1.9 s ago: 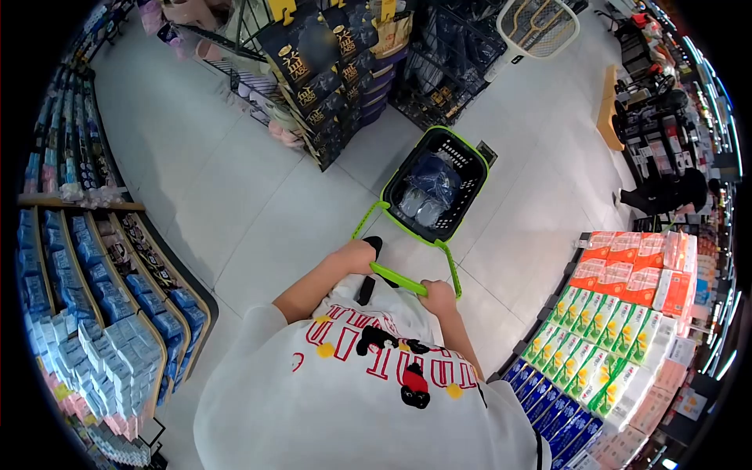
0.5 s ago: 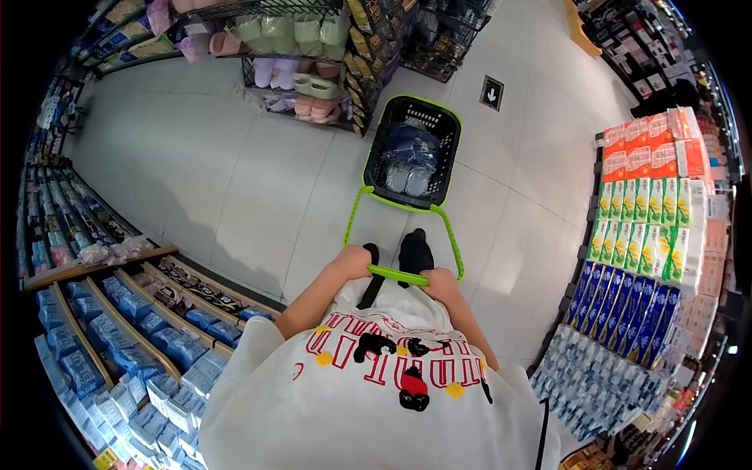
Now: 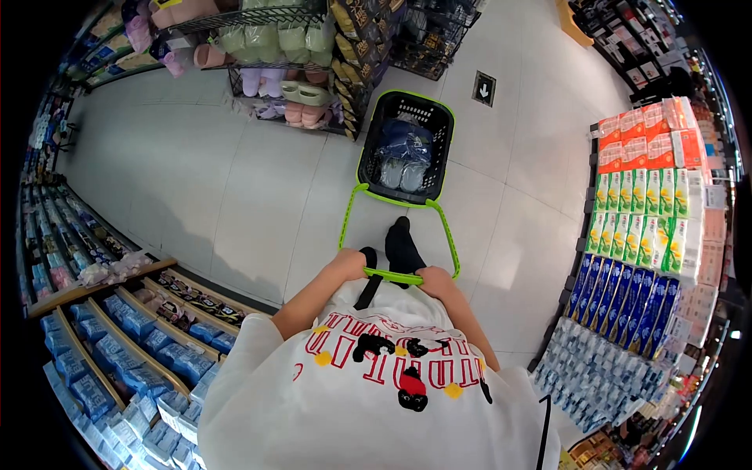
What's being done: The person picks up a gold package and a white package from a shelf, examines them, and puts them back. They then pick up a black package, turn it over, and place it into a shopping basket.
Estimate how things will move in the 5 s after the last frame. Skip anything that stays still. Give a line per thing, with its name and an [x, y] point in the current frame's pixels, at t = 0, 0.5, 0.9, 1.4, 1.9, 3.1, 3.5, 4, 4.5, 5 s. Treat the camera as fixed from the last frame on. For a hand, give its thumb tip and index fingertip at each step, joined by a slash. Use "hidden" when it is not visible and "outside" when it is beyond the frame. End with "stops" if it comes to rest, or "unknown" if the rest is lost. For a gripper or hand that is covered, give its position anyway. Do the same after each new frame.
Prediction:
black shopping basket with green handle: [407, 148] [431, 96] [434, 76] [426, 55] [431, 46] [431, 62] [428, 71] stops
left hand: [367, 271]/[359, 266] [378, 200]/[373, 197] [391, 158]/[384, 157] [399, 116]/[397, 115] [409, 85]/[409, 83] [405, 159]/[408, 167] [451, 180]/[453, 192] [459, 130]/[459, 135] [465, 157]/[463, 161] unknown
right hand: [416, 277]/[420, 275] [430, 209]/[433, 202] [440, 169]/[443, 163] [452, 128]/[454, 126] [460, 103]/[460, 102] outside outside outside outside outside

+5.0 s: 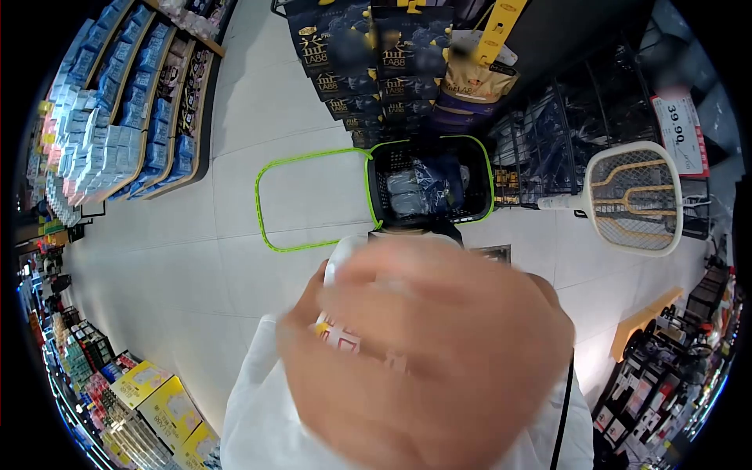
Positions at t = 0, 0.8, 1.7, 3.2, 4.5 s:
gold and purple package: [476, 82] [476, 82] [475, 87] [503, 95] [382, 140]
right hand: [363, 349]/[342, 356] [473, 111]/[471, 90] [492, 115]/[498, 96] [549, 106]/[541, 95] [458, 188]/[474, 137]

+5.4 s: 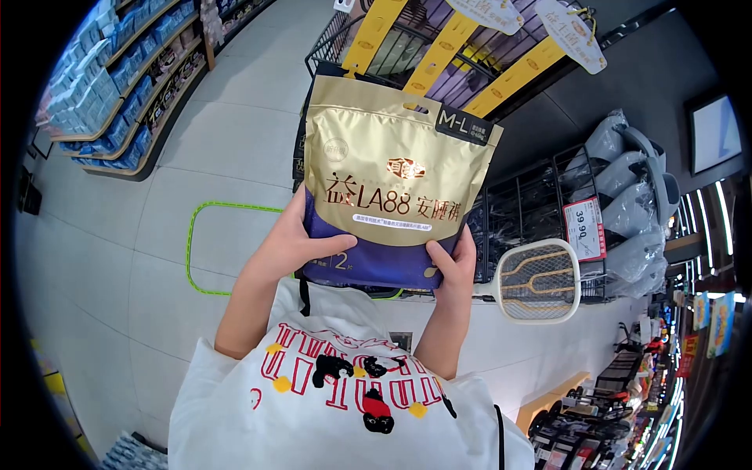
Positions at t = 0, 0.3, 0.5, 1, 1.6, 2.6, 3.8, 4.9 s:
gold and purple package: [392, 188] [393, 185] [395, 184] [390, 185] [388, 188] [382, 187] [379, 191] [365, 208]
left hand: [353, 240]/[339, 174] [349, 227]/[337, 172] [347, 224]/[340, 171] [338, 218]/[337, 172] [337, 207]/[334, 174] [328, 207]/[335, 175] [335, 232]/[317, 151] [311, 206]/[330, 182]
right hand: [427, 239]/[439, 207] [428, 237]/[438, 204] [430, 235]/[440, 203] [425, 234]/[435, 204] [417, 234]/[431, 204] [429, 228]/[428, 205] [425, 245]/[453, 189] [424, 230]/[417, 195]

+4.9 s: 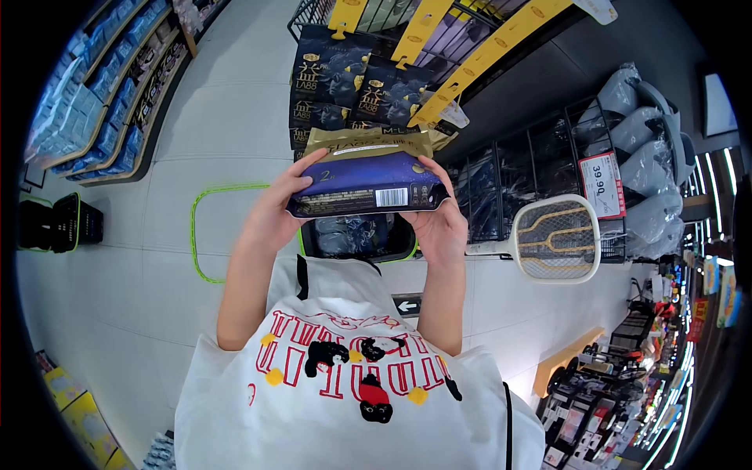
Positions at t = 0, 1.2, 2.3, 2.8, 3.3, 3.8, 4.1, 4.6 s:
gold and purple package: [369, 174] [386, 169] [365, 143] [350, 153] [342, 152] [362, 138] [364, 127] [364, 125]
left hand: [308, 179]/[327, 149] [344, 198]/[347, 160] [338, 181]/[323, 152] [322, 180]/[322, 173] [320, 182]/[319, 171] [321, 159]/[328, 163] [316, 148]/[325, 146] [294, 132]/[307, 129]
right hand: [437, 193]/[426, 154] [389, 192]/[430, 142] [409, 200]/[421, 166] [384, 198]/[395, 165] [379, 210]/[379, 169] [401, 190]/[408, 147] [406, 182]/[422, 139] [425, 142]/[439, 104]

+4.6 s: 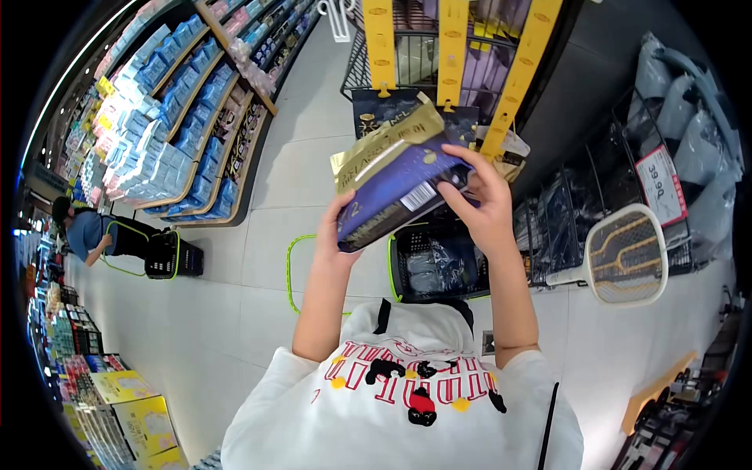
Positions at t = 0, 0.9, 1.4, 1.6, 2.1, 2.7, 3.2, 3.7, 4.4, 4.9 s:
gold and purple package: [397, 177] [400, 205] [375, 214] [365, 224] [353, 232] [335, 235] [361, 223] [390, 229] [441, 229] [454, 245]
left hand: [348, 189]/[359, 186] [352, 209]/[368, 207] [323, 217]/[313, 183] [340, 225]/[322, 203] [310, 221]/[306, 206] [294, 222]/[296, 210] [323, 218]/[318, 203] [349, 226]/[338, 207] [396, 237]/[389, 205] [405, 247]/[395, 209]
right hand: [443, 184]/[449, 149] [462, 182]/[452, 159] [460, 198]/[449, 184] [444, 213]/[434, 197] [430, 232]/[438, 196] [411, 241]/[414, 208] [440, 241]/[459, 197] [447, 249]/[465, 207] [500, 234]/[511, 200] [512, 258]/[531, 230]

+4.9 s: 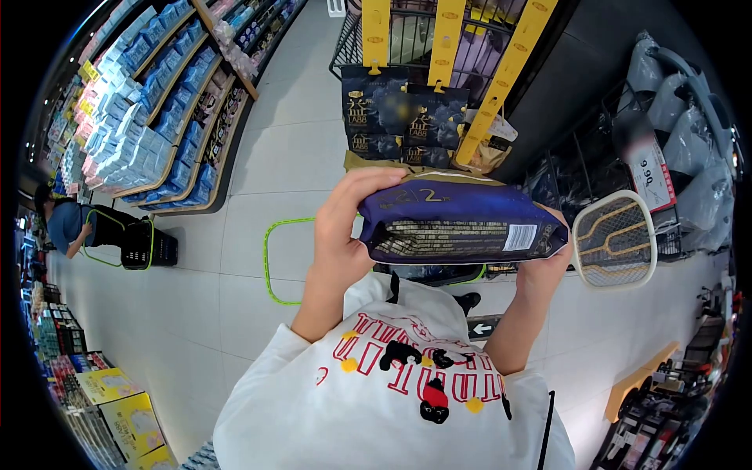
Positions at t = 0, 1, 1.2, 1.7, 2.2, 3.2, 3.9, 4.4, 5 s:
gold and purple package: [456, 215] [370, 221] [368, 216] [392, 209] [413, 209] [445, 200] [417, 171] [401, 131] [399, 133]
left hand: [405, 216]/[397, 173] [364, 277]/[305, 166] [360, 276]/[306, 164] [381, 261]/[338, 157] [406, 257]/[362, 157] [447, 243]/[389, 156] [381, 217]/[370, 148] [367, 195]/[336, 129] [371, 186]/[354, 151]
right hand: [512, 232]/[531, 204] [443, 238]/[454, 198] [442, 235]/[453, 199] [457, 233]/[469, 199] [476, 231]/[486, 192] [502, 213]/[510, 166] [486, 197]/[486, 150] [454, 199]/[475, 173] [433, 194]/[467, 178]

